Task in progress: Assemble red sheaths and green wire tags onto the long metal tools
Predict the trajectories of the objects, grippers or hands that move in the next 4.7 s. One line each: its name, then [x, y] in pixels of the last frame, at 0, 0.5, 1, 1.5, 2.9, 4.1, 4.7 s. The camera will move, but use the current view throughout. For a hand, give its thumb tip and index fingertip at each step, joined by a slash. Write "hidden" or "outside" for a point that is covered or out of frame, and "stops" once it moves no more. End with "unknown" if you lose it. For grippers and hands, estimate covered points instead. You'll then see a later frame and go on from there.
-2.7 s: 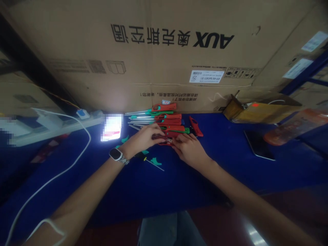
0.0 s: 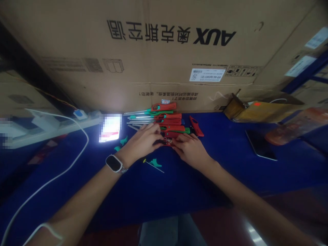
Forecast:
thin white wire: hidden hidden hidden hidden [154, 126] [169, 121] [172, 115]
left hand: [162, 144]/[162, 142] [160, 142]/[162, 143] [156, 136]/[158, 136] [156, 138]/[158, 137] [150, 132]/[150, 133] [152, 129]/[153, 131] [151, 126]/[153, 124]
right hand: [174, 146]/[173, 143] [174, 146]/[173, 143] [173, 146]/[172, 143] [173, 146]/[172, 143] [158, 125]/[162, 127] [184, 114]/[185, 118] [193, 112]/[195, 117]

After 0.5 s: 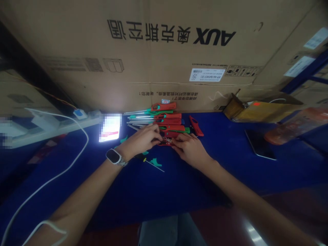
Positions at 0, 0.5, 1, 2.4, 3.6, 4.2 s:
thin white wire: hidden hidden hidden [154, 125] [169, 120] [172, 114]
left hand: [160, 141]/[162, 142] [156, 136]/[158, 136] [156, 137]/[158, 137] [150, 131]/[150, 133] [152, 128]/[153, 130] [151, 126]/[153, 124]
right hand: [173, 146]/[172, 143] [173, 145]/[171, 142] [173, 146]/[172, 143] [158, 124]/[162, 126] [184, 113]/[185, 118] [193, 112]/[194, 116]

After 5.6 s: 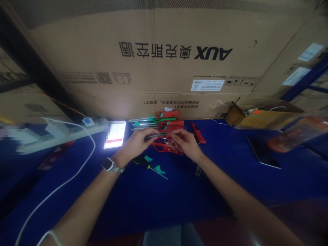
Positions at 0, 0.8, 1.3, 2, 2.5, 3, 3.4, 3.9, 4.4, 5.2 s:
left hand: [157, 136]/[160, 134] [159, 139]/[162, 137] [159, 139]/[162, 138] [155, 141]/[158, 141] [160, 145]/[162, 143] [163, 148]/[163, 148] [163, 149]/[164, 148] [161, 148]/[163, 147] [161, 149]/[163, 149] [163, 151]/[166, 151]
right hand: [171, 134]/[172, 135] [169, 133]/[172, 142] [166, 138]/[167, 141] [169, 149]/[169, 148] [169, 148]/[169, 148] [167, 149]/[167, 148] [166, 149]/[166, 148] [172, 153]/[171, 147] stops

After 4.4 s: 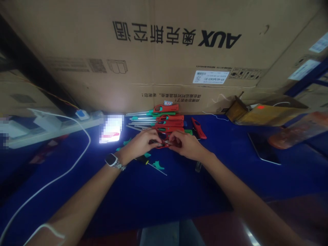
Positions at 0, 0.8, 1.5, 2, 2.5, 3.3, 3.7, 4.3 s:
left hand: [160, 144]/[162, 145] [162, 147]/[165, 146] [162, 148]/[164, 148] [162, 148]/[163, 148] [162, 148]/[164, 148] [162, 148]/[164, 148] [145, 134]/[153, 133] [145, 135]/[150, 135]

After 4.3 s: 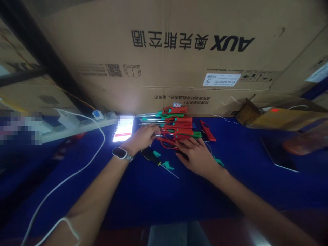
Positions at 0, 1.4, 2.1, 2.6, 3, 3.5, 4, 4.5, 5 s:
open red lighter casing: [171, 143] [162, 141] [165, 141] [167, 142] [166, 141] [166, 141] [167, 141] [169, 141] [175, 144]
left hand: [154, 135]/[159, 136] [154, 135]/[161, 136] [154, 136]/[161, 137] [154, 139]/[162, 141] [155, 138]/[162, 139] [155, 138]/[160, 140] [157, 139]/[158, 142] [156, 138]/[159, 143] [158, 139]/[164, 136]
right hand: [178, 153]/[176, 144] [163, 142]/[165, 141] [168, 140]/[168, 145] [166, 144]/[166, 146] [166, 143]/[167, 144] [166, 141]/[167, 143] [167, 141]/[167, 143] [169, 138]/[166, 137] [172, 154]/[166, 154]

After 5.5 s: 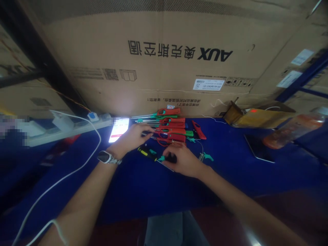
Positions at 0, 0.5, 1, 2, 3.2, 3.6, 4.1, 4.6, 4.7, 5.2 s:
green plastic trigger piece: [162, 159] [168, 132] [168, 130] [159, 135] [156, 140] [159, 137] [160, 139] [158, 136] [157, 135] [158, 133]
left hand: [152, 133]/[156, 132] [163, 133]/[164, 133] [160, 134]/[162, 134] [163, 131]/[160, 132] [163, 142]/[161, 145] [164, 133]/[161, 135] [164, 136]/[160, 136] [162, 134]/[157, 134] [160, 131]/[156, 132] [160, 132]/[160, 131]
right hand: [164, 161]/[164, 157] [169, 136]/[169, 130] [167, 133]/[169, 130] [166, 143]/[168, 143] [167, 138]/[167, 140] [165, 134]/[164, 136] stops

